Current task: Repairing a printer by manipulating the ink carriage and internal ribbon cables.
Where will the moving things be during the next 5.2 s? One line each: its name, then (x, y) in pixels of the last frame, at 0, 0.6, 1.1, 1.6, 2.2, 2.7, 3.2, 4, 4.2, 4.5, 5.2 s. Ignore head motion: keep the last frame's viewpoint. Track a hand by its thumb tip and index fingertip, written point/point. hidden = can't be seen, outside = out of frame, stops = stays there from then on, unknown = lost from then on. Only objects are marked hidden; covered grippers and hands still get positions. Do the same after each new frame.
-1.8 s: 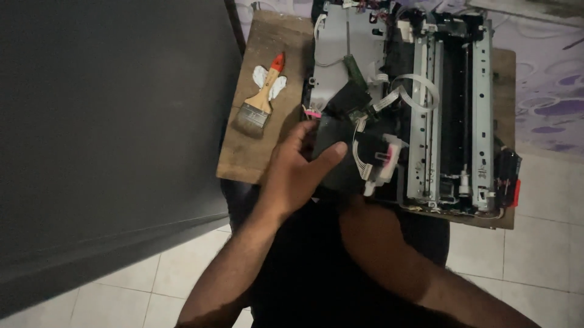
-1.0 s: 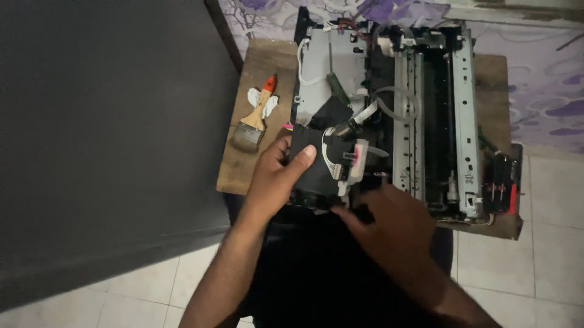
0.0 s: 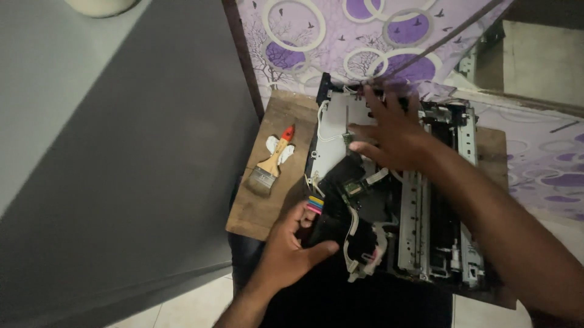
left hand: (336, 242)/(315, 202) (338, 244)/(325, 212) (337, 244)/(324, 208) (335, 244)/(320, 207) (332, 214)/(334, 205) (334, 217)/(335, 211) (329, 215)/(332, 202) (335, 223)/(324, 200) (335, 221)/(324, 201) (328, 222)/(327, 206) (331, 220)/(330, 204)
right hand: (352, 144)/(348, 129) (364, 146)/(360, 123) (347, 106)/(363, 122) (351, 100)/(354, 103) (375, 300)/(376, 261) (373, 287)/(370, 256) (347, 275)/(342, 257) (341, 277)/(341, 286) (341, 280)/(342, 292) (319, 282)/(326, 274) (325, 276)/(330, 275)

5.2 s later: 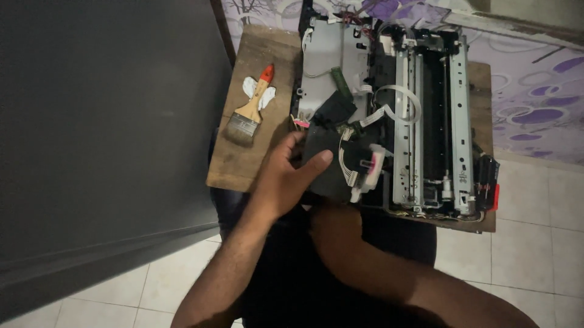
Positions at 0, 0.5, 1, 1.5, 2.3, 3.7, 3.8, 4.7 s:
black ink carriage with coloured tabs: (332, 162) (332, 164) (340, 170) (345, 181) (326, 177) (314, 183) (313, 185) (314, 178)
left hand: (329, 153)/(324, 141) (340, 155)/(319, 139) (337, 178)/(323, 144) (341, 214)/(327, 149) (303, 196)/(307, 192) (307, 203)/(294, 167) (309, 208)/(294, 167) (303, 186)/(304, 171)
right hand: (316, 224)/(321, 222) (318, 220)/(324, 226) (403, 242)/(411, 191) (336, 220)/(349, 133) (335, 210)/(343, 133) (325, 213)/(334, 141) (328, 215)/(332, 148) (342, 211)/(350, 152)

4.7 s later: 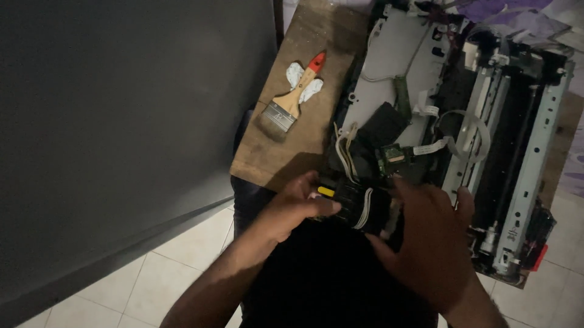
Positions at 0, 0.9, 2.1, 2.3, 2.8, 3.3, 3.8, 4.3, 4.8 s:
short white ribbon cable: hidden hidden (365, 162) (362, 165) (370, 159) (369, 149) (346, 137) (361, 117) hidden
left hand: (335, 208)/(338, 187) (355, 176)/(343, 167) (362, 183)/(362, 176) (352, 180)/(348, 183) (374, 174)/(358, 178) (373, 171)/(364, 171) (357, 154)/(348, 160) (364, 132)/(361, 122) (410, 87)/(399, 80)
right hand: (370, 241)/(395, 179) (390, 251)/(423, 205) (397, 250)/(419, 214) (399, 253)/(418, 215) (373, 263)/(385, 205) (347, 248)/(367, 179) (350, 255)/(364, 185) (470, 253)/(497, 219) (468, 265)/(494, 231)

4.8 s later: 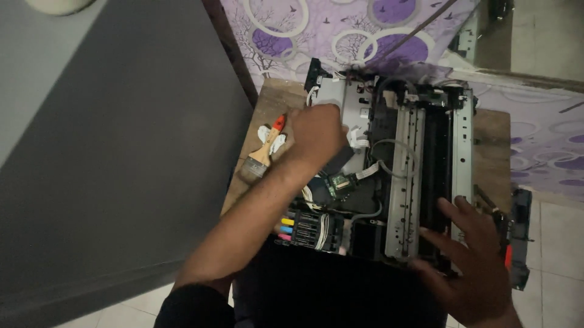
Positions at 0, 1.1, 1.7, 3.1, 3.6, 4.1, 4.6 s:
narrow green circuit board with white wires: (346, 133) hidden (333, 223) (342, 239) (340, 234) (339, 239) (339, 239)
left hand: (345, 129)/(335, 126) (333, 114)/(340, 102) (339, 213)/(332, 187) (340, 265)/(345, 267) (339, 258)/(344, 258) (340, 261)/(345, 263) (338, 255)/(345, 260)
right hand: (415, 266)/(423, 230) (390, 271)/(394, 238) (380, 261)/(385, 227) (348, 219)/(350, 217) (345, 215)/(350, 216) (341, 221)/(346, 224) (343, 223)/(346, 222)

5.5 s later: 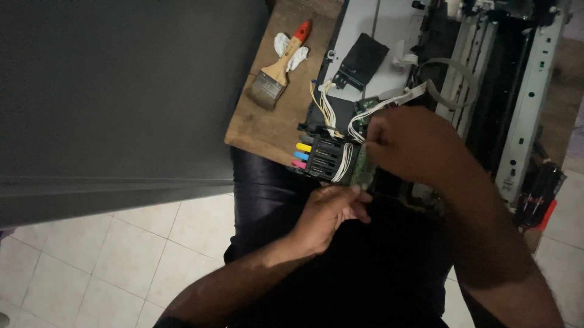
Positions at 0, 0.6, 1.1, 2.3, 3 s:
narrow green circuit board with white wires: (363, 168) (364, 167) (364, 168) (359, 155) (359, 155)
left hand: (360, 187)/(370, 195) (358, 186)/(369, 193) (358, 188)/(365, 194) (336, 77)/(352, 39) (343, 86)/(354, 44)
right hand: (368, 141)/(373, 145) (367, 140)/(376, 151) (370, 149)/(370, 149) (484, 192)/(484, 175) (404, 39)/(398, 35)

